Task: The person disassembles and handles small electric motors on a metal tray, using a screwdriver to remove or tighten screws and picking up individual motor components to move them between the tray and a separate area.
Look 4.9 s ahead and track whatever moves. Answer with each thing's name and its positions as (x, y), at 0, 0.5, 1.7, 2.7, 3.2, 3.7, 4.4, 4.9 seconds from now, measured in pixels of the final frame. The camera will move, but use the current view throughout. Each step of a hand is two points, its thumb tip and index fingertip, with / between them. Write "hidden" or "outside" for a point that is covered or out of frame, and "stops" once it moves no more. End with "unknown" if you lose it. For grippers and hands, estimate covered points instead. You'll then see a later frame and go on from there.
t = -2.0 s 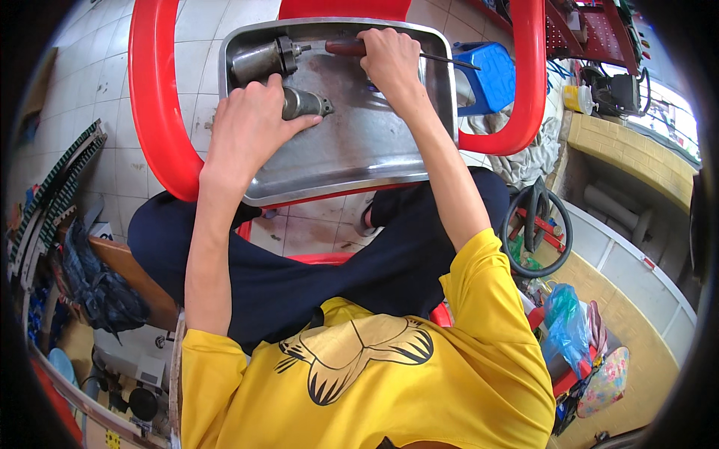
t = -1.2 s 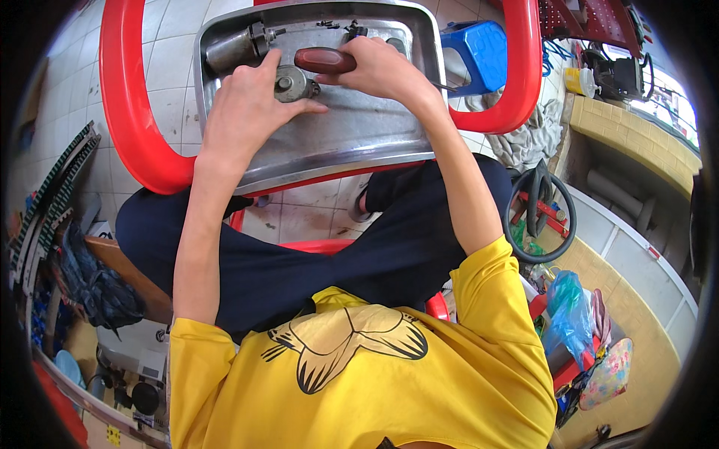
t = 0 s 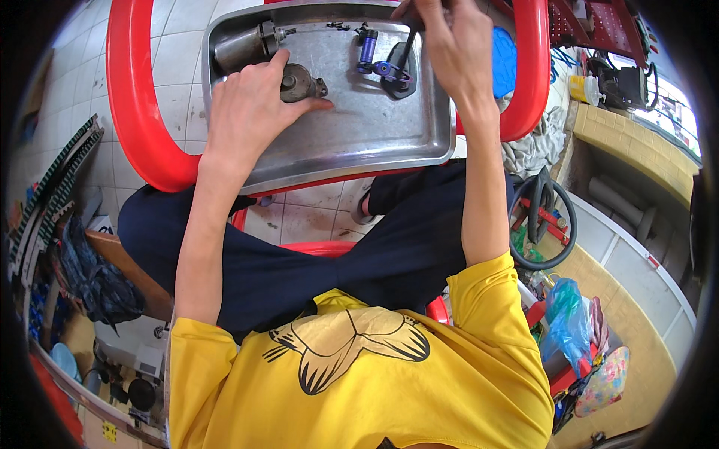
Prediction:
screwdriver with red-brown handle: (413, 28) (402, 16) (368, 26) (355, 18) (344, 17) (320, 13) (343, 22) (344, 13)
grey cylindrical electric motor: (298, 84) (302, 84) (304, 82) (303, 83) (299, 85) (300, 85) (302, 93) (305, 100)
left hand: (325, 103)/(280, 56) (323, 99)/(295, 62) (322, 97)/(295, 64) (318, 100)/(295, 70) (317, 101)/(287, 72) (314, 102)/(291, 59) (319, 105)/(286, 76) (322, 114)/(289, 79)
right hand: outside outside (362, 20)/outside (332, 42)/outside (328, 39)/outside (291, 54)/(291, 1) (324, 49)/(313, 16) (329, 40)/(333, 4)

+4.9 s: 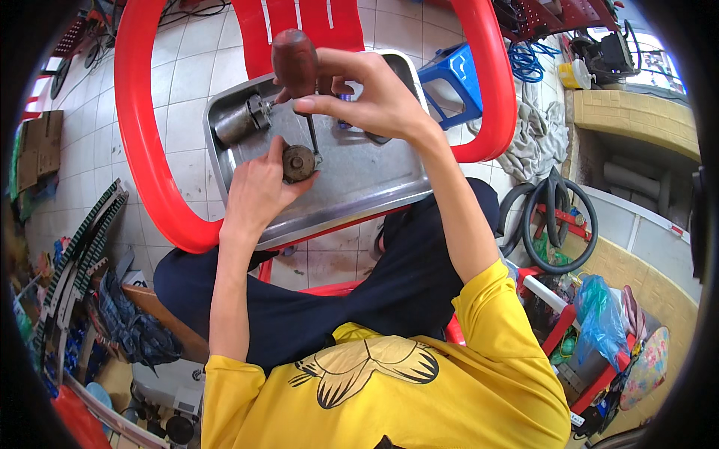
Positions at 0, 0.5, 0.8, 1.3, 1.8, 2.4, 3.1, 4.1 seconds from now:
screwdriver with red-brown handle: (301, 92) (308, 86) (311, 73) (297, 95) (303, 96) (306, 90) (317, 91) (322, 83)
right hand: (294, 120)/(292, 84) (296, 116)/(296, 66) (285, 103)/(292, 52) (282, 133)/(283, 86) (289, 133)/(284, 90) (295, 119)/(289, 74) (301, 115)/(296, 60) (296, 114)/(294, 65)

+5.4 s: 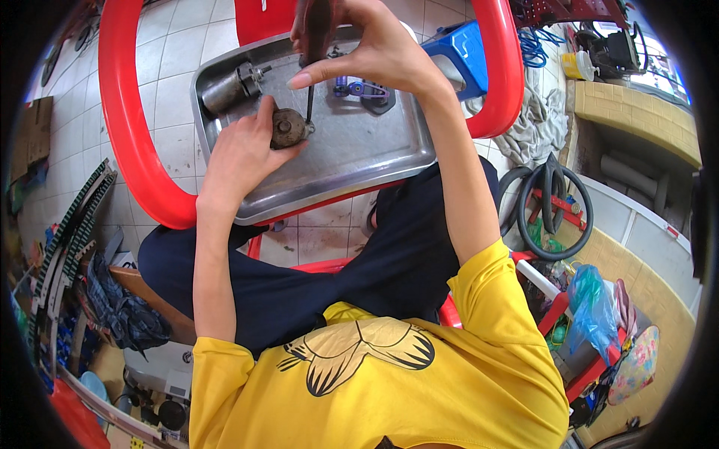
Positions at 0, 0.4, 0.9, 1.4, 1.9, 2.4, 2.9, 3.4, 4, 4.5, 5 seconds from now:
screwdriver with red-brown handle: (315, 51) (315, 56) (317, 50) (313, 58) (323, 77) (326, 84) (318, 89) (319, 84) (321, 88) (317, 94) (326, 91)
right hand: (299, 87)/(288, 27) (300, 88)/(288, 28) (301, 85)/(291, 29) (297, 73)/(278, 20) (297, 77)/(288, 13) (299, 92)/(293, 5) (292, 76)/(288, 9) (293, 73)/outside (301, 80)/(288, 4) (296, 89)/(280, 14) (305, 87)/(290, 25)

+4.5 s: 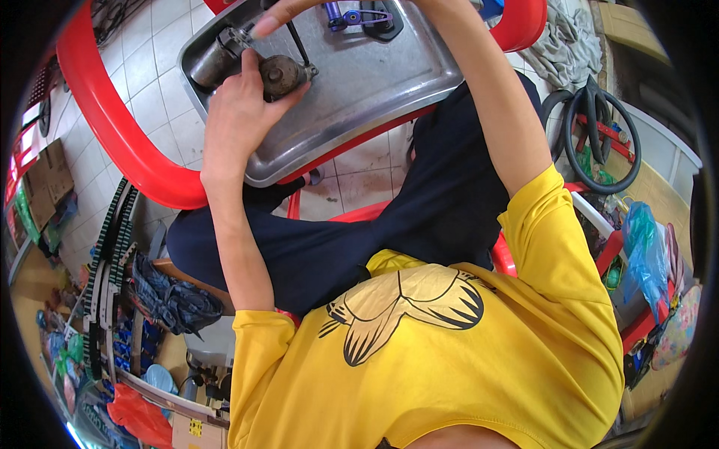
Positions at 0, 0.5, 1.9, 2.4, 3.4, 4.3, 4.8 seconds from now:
screwdriver with red-brown handle: (293, 31) (296, 23) hidden (450, 2) (510, 95) (493, 110) (485, 114)
grey cylindrical electric motor: (281, 76) (282, 76) (379, 89) stops
rectangular steel tray: (324, 73) (324, 73) (324, 73) (324, 73) (318, 55) (340, 86) (332, 85)
left hand: (305, 84)/(256, 63) (307, 85)/(255, 58) (332, 88)/(305, 58) (286, 78)/(260, 62) (310, 136)/(299, 130) (342, 176)/(316, 167) (334, 88)/(311, 72)

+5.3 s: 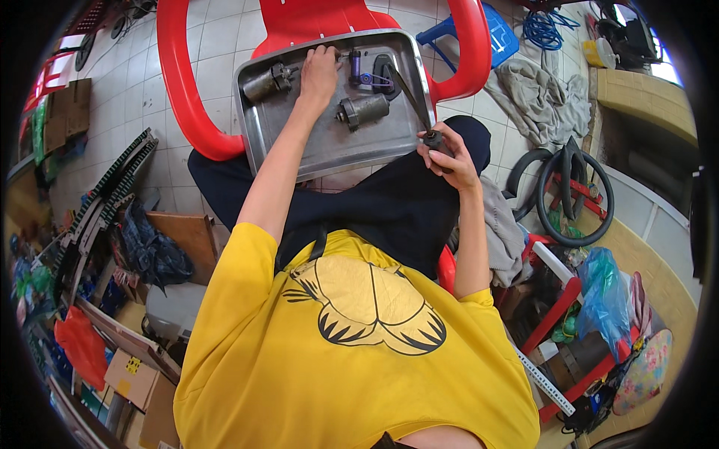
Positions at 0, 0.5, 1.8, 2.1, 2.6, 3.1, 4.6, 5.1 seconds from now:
screwdriver with red-brown handle: (427, 129) (428, 125) (425, 119) stops
grey cylindrical electric motor: (266, 83) (266, 83) (266, 83) (266, 83) (269, 82) (271, 83) (285, 78) (293, 68)
left hand: (340, 64)/(335, 54) (336, 79)/(328, 70) (273, 87)/(271, 87) (271, 82)/(270, 85) (273, 72)/(272, 75) (275, 76)/(274, 76) (290, 86)/(273, 70) (294, 74)/(279, 53)
right hand: (429, 153)/(420, 136) (427, 149)/(421, 131) (422, 137)/(415, 116) stops

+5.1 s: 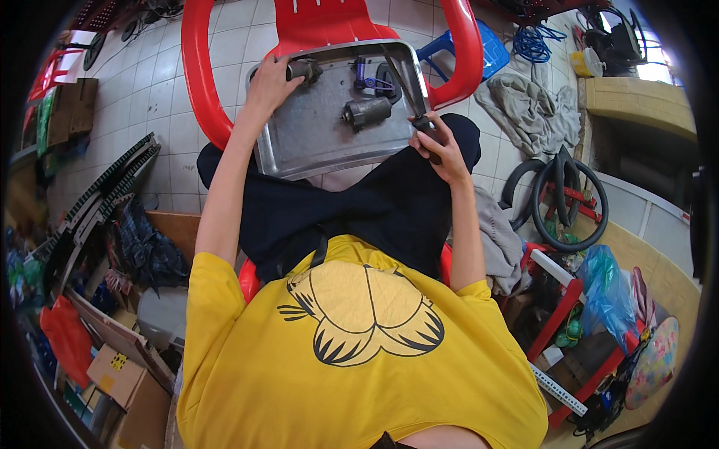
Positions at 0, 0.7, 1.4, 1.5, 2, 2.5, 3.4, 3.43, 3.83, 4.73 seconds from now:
screwdriver with red-brown handle: (418, 118) (415, 117) (415, 115) (415, 113) (343, 64) (331, 84) (386, 43) (384, 39) (324, 43) (309, 65)
grey cylindrical electric motor: (300, 72) (304, 59) (316, 57) (314, 58) (306, 59) (296, 88) (297, 98) stops
left hand: (300, 80)/(286, 60) (318, 62)/(298, 44) (333, 62)/(311, 42) (330, 62)/(309, 43) (321, 64)/(303, 46) (311, 92)/(293, 74) (311, 104)/(294, 83) (312, 105)/(295, 83) (314, 108)/(291, 76) (313, 108)/(289, 79)
right hand: (416, 134)/(410, 120) (415, 136)/(408, 120) (417, 134)/(410, 121) (418, 127)/(411, 117) (335, 66)/(340, 67) (323, 90)/(326, 89) (384, 35)/(395, 27) (378, 27)/(391, 20) (300, 23)/(330, 13) (300, 63)/(314, 45)

